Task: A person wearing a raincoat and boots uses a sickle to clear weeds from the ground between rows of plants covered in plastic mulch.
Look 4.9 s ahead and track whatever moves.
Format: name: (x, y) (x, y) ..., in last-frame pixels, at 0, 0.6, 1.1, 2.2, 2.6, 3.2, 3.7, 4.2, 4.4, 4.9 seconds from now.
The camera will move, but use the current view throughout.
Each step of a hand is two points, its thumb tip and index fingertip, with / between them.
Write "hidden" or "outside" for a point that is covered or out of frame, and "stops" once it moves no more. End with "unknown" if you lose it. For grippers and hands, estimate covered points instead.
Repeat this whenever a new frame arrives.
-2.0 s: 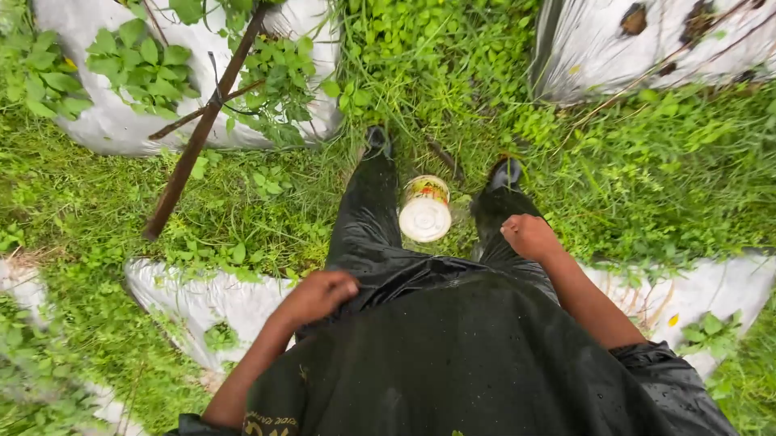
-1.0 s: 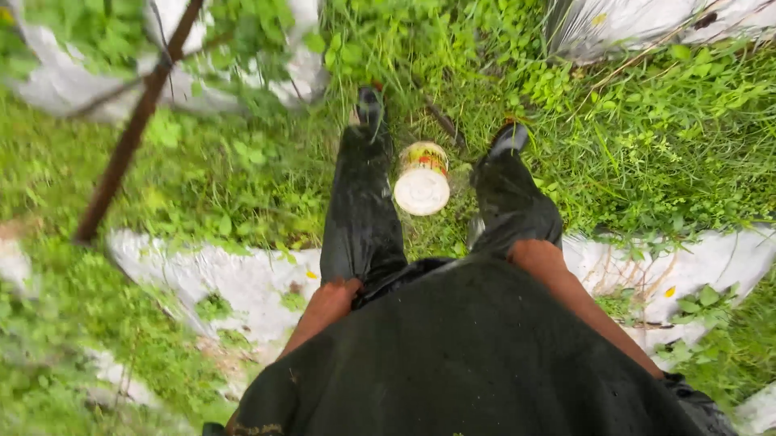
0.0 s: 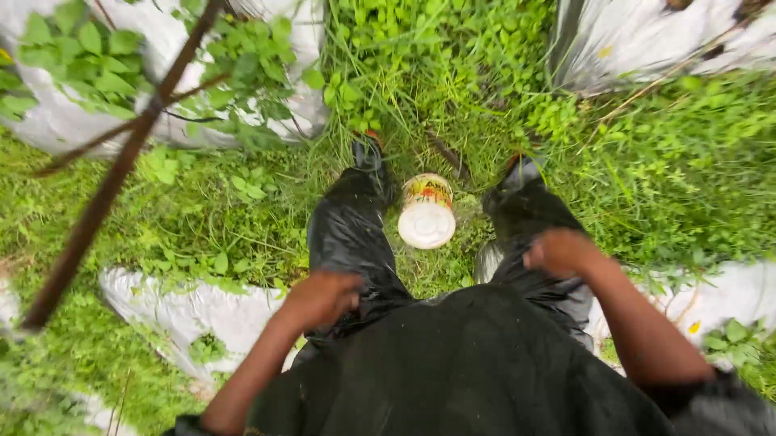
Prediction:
sickle with wooden handle: (444, 150) (444, 150) (444, 150) (446, 133) (494, 101) (510, 136) (486, 141) (492, 142) (482, 147) (480, 158)
left hand: (356, 300)/(363, 288) (431, 193)/(405, 198) (433, 213)/(412, 215) (466, 251)/(474, 241) (448, 136)/(437, 134) (480, 132)/(476, 110) (441, 141)/(438, 116) (433, 135)/(435, 138) (432, 137)/(433, 141) (431, 141)/(432, 143)
right hand: (525, 263)/(539, 264) (427, 197)/(437, 189) (431, 218)/(445, 223) (448, 155)/(455, 144) (484, 128)/(491, 123) (499, 161)/(506, 152) (481, 159)/(491, 161) (484, 158)/(488, 161) (479, 166)/(486, 163) (479, 178)/(481, 172)

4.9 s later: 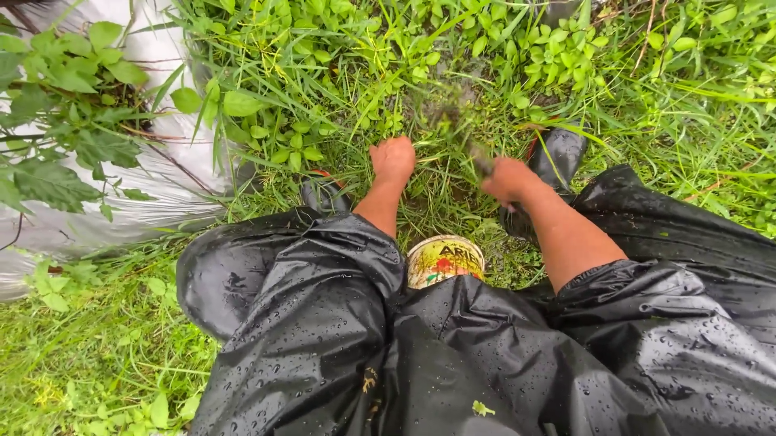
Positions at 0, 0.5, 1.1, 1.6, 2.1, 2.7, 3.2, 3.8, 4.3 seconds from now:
sickle with wooden handle: (479, 156) (483, 166) (499, 144) (487, 175) (487, 181) (500, 157) (501, 148) (465, 186) (507, 141)
bunch of grass and weeds: (396, 133) (407, 143) (421, 140) (418, 146) (415, 147) (420, 150) (412, 153) (402, 157) (429, 151)
left hand: (404, 158)/(408, 162) (409, 165)/(406, 170) (427, 173)/(422, 161) (422, 168)/(418, 166) (418, 170)/(413, 161) (422, 169)/(420, 181) (408, 171)/(411, 185) (393, 171)/(397, 185) (460, 170)/(427, 164)
right hand: (487, 186)/(490, 178) (495, 192)/(504, 184) (497, 177)/(510, 177) (497, 204)/(503, 199) (499, 207)/(509, 203) (507, 189)/(517, 183) (496, 180)/(514, 178) (484, 212)/(492, 207) (508, 176)/(518, 175)

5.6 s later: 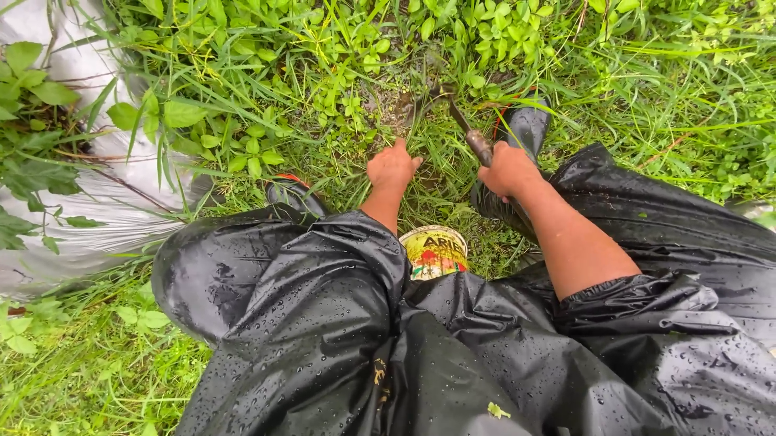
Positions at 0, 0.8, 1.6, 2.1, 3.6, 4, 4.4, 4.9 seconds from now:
sickle with wooden handle: (475, 140) (474, 141) (493, 115) (495, 124) (475, 164) (521, 111) (531, 106) (590, 108)
bunch of grass and weeds: (405, 134) (403, 133) (401, 113) (429, 128) (415, 118) (429, 114) (475, 122) (513, 102)
left hand: (419, 163)/(401, 149) (411, 154)/(403, 147) (401, 140)/(398, 132) (451, 122)/(402, 133) (415, 137)/(402, 132) (424, 140)/(414, 131) (467, 176)/(469, 156) (474, 148)/(489, 135)
right hand: (485, 168)/(496, 165) (483, 172)/(494, 163) (491, 149)/(505, 152) (490, 152)/(502, 157) (486, 194)/(490, 189) (510, 143)/(516, 149) (516, 136)/(523, 146) (567, 147)/(573, 160)

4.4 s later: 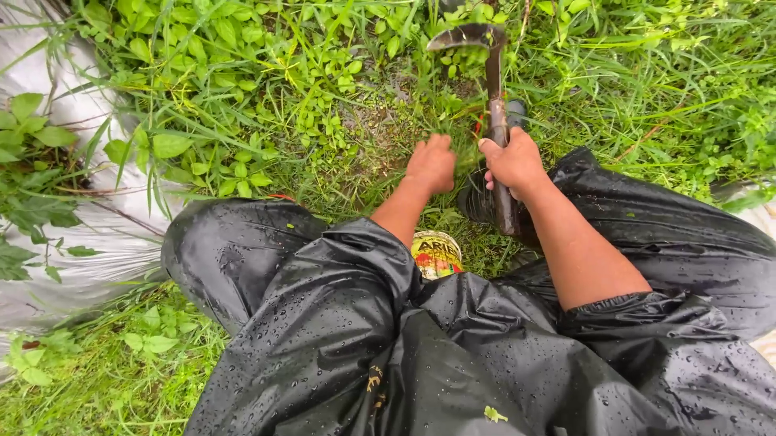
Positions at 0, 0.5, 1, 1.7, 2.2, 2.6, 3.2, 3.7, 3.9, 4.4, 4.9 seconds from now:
sickle with wooden handle: (496, 110) (544, 107) (520, 139) (485, 148) (491, 141) (498, 139) (485, 153) (494, 152) (479, 178) (493, 144) (447, 165)
bunch of grass and weeds: (450, 131) (484, 109) hidden hidden hidden hidden hidden hidden hidden hidden hidden
bunch of grass and weeds: hidden hidden hidden (426, 111) (423, 116) (437, 129) (439, 125) (438, 128) (437, 129) (407, 113) (396, 108)
left hand: (448, 183)/(449, 164) (452, 156)/(466, 143) (426, 127)/(434, 102) (426, 138)/(428, 97) (426, 142)/(422, 139) (431, 150)/(425, 148) (427, 157)/(423, 140) (417, 132)/(416, 140) (416, 131)/(415, 138) (387, 121)/(386, 121) (377, 127)/(375, 117)
right hand: (484, 140)/(494, 149) (527, 145)/(536, 157) (509, 165)/(515, 177) (477, 174)/(482, 183) (486, 167)/(492, 174) (492, 169)/(495, 175) (482, 181)/(488, 187) (495, 178)/(500, 181) (482, 205)/(488, 207) (488, 175)/(492, 181) (458, 193)/(467, 189)

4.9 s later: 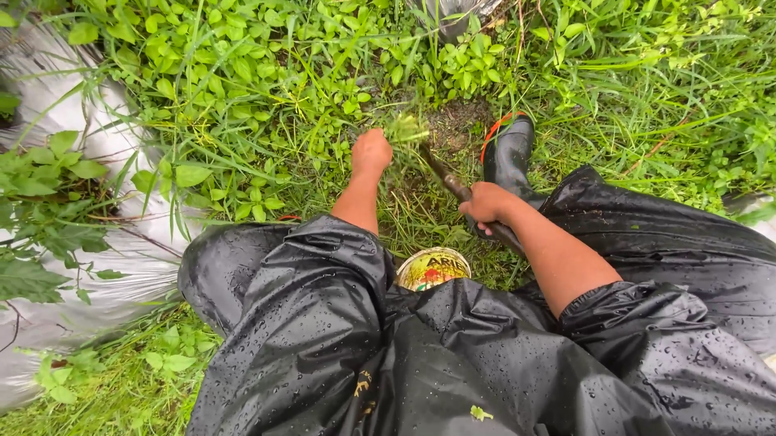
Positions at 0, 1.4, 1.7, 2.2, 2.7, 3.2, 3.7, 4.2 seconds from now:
sickle with wooden handle: (452, 183) (466, 152) (464, 154) (476, 151) (465, 172) (464, 175) (458, 160) (429, 156)
bunch of grass and weeds: (401, 130) (432, 127) (430, 127) (414, 153) (421, 196) (420, 220) (404, 230) hidden
left hand: (383, 149)/(381, 139) (410, 128)/(414, 108) (411, 130)/(410, 132) (391, 161)/(394, 163) (397, 203)/(401, 201) (408, 239)/(401, 218) (408, 195)/(390, 197) (304, 166)/(288, 147)
right hand: (464, 210)/(473, 206) (453, 171)/(464, 181) (450, 176)/(460, 184) (468, 176)/(474, 178) (466, 201)/(475, 204) (471, 203)/(480, 201) (461, 190)/(467, 196) (426, 189)/(438, 182)

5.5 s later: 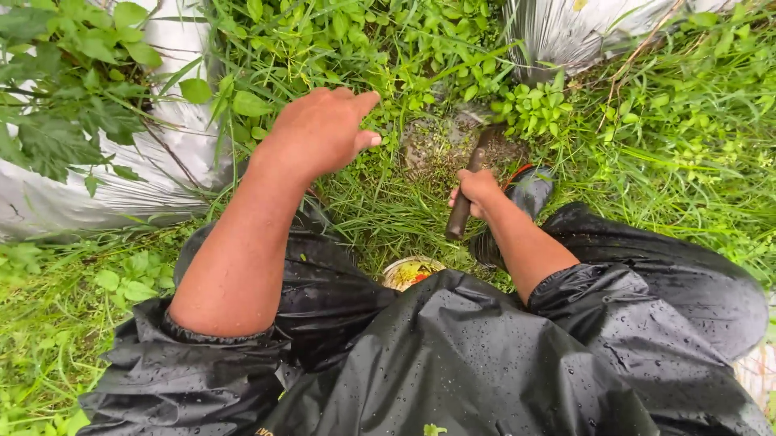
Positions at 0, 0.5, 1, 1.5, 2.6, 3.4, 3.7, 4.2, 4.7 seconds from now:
sickle with wooden handle: (477, 160) (473, 158) (462, 168) (464, 151) (470, 145) (460, 131) (418, 171) (433, 151) (415, 154)
left hand: (369, 135)/(374, 97) (384, 155)/(388, 119) (464, 144)/(475, 135) (442, 108)/(465, 97) (390, 117)/(394, 105) (374, 121)/(372, 125) (364, 138)/(364, 148) (359, 141)/(360, 130) (347, 140)/(348, 141)
right hand: (458, 173)/(461, 183) (459, 170)/(458, 181) (448, 172)/(450, 183) (449, 170)/(457, 177) (448, 167)/(454, 175) (443, 151)/(449, 157) (426, 198)/(432, 196) (427, 173)/(436, 176) (418, 180)/(424, 182)

